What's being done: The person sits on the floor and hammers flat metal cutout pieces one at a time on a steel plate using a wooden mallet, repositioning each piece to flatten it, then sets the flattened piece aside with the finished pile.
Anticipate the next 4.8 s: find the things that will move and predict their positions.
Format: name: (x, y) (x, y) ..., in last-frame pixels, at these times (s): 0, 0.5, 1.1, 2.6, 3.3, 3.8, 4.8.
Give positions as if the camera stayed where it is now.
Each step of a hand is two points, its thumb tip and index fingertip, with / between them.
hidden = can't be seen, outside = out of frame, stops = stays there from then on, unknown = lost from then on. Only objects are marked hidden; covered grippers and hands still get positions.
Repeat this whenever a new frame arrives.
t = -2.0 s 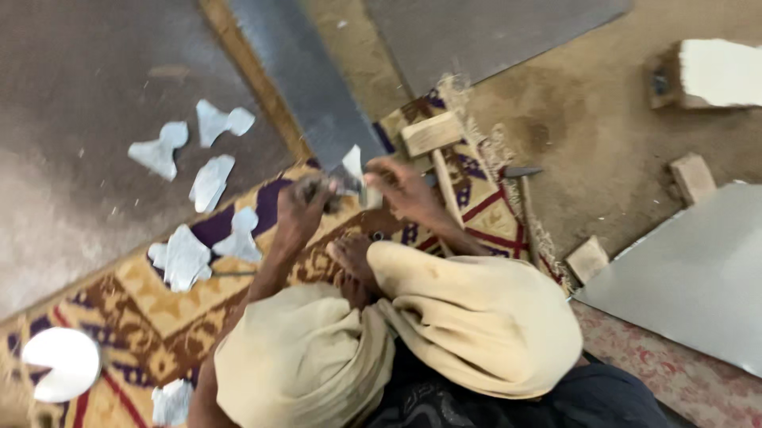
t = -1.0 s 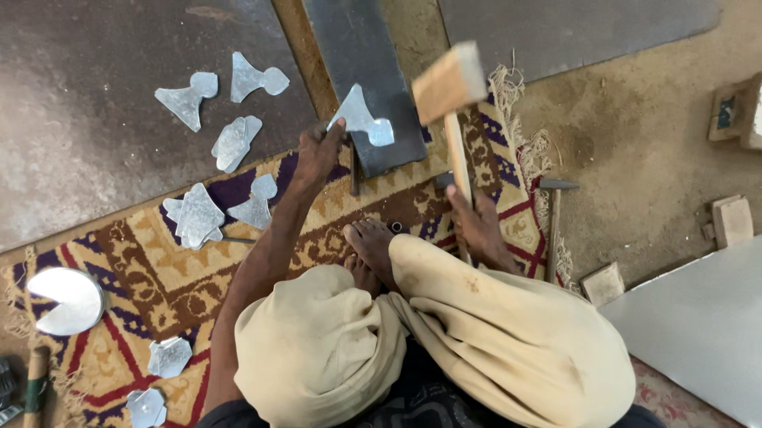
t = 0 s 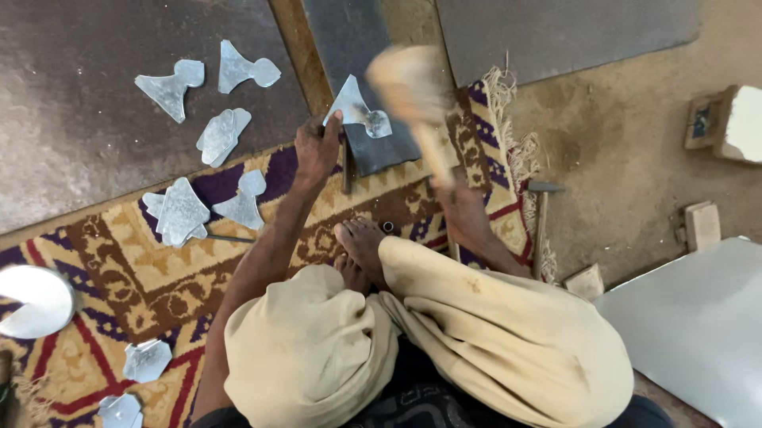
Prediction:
wooden mallet: (414, 97) (463, 60) (449, 61) (407, 104) (405, 119) (432, 62) (416, 69)
left hand: (337, 116)/(338, 130) (336, 112)/(335, 127) (336, 113)/(334, 127) (333, 127)/(334, 149) (333, 130)/(327, 142) (327, 111)/(320, 113) (335, 122)/(330, 131)
right hand: (439, 186)/(440, 172) (456, 175)/(454, 181) (454, 170)/(451, 182) (437, 195)/(431, 201) (435, 204)/(440, 211) (451, 176)/(443, 167) (439, 172)/(432, 175)

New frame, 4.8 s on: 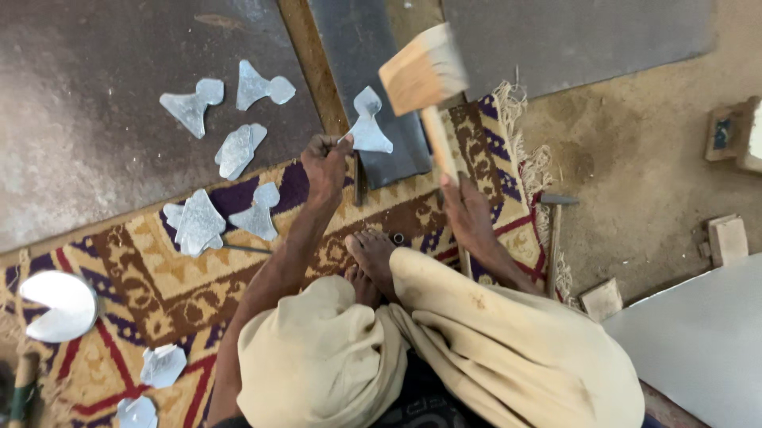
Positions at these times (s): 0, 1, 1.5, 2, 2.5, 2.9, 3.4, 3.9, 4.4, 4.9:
wooden mallet: (426, 86) (408, 123) (458, 79) (473, 65) (470, 85) (479, 116) (483, 134) (483, 131) (484, 131) (483, 139)
flared metal cutout with round head: (368, 124) (330, 193) (250, 218) (251, 214) (253, 209) (253, 209) (253, 209) hidden hidden hidden
flared metal cutout with round head: (261, 88) (261, 88) (261, 88) (261, 88) (261, 88) (279, 110) (265, 206) (266, 209) (276, 134) (272, 89)
left hand: (348, 137)/(343, 146) (320, 206)/(318, 210) (237, 219)/(222, 213) (278, 188)/(252, 158) (276, 98)/(280, 57) (269, 101)/(275, 90) (267, 204)/(260, 195) (274, 216)/(252, 195) (282, 123)/(257, 119) (275, 82)/(240, 55)
right hand: (450, 186)/(443, 188) (431, 203)/(439, 208) (438, 149)/(442, 170) (394, 123)/(409, 144) (403, 151)/(412, 166) (468, 202)/(474, 214) (478, 213)/(484, 218) (480, 213)/(486, 218) (481, 210)/(490, 215) (482, 218)/(490, 224)

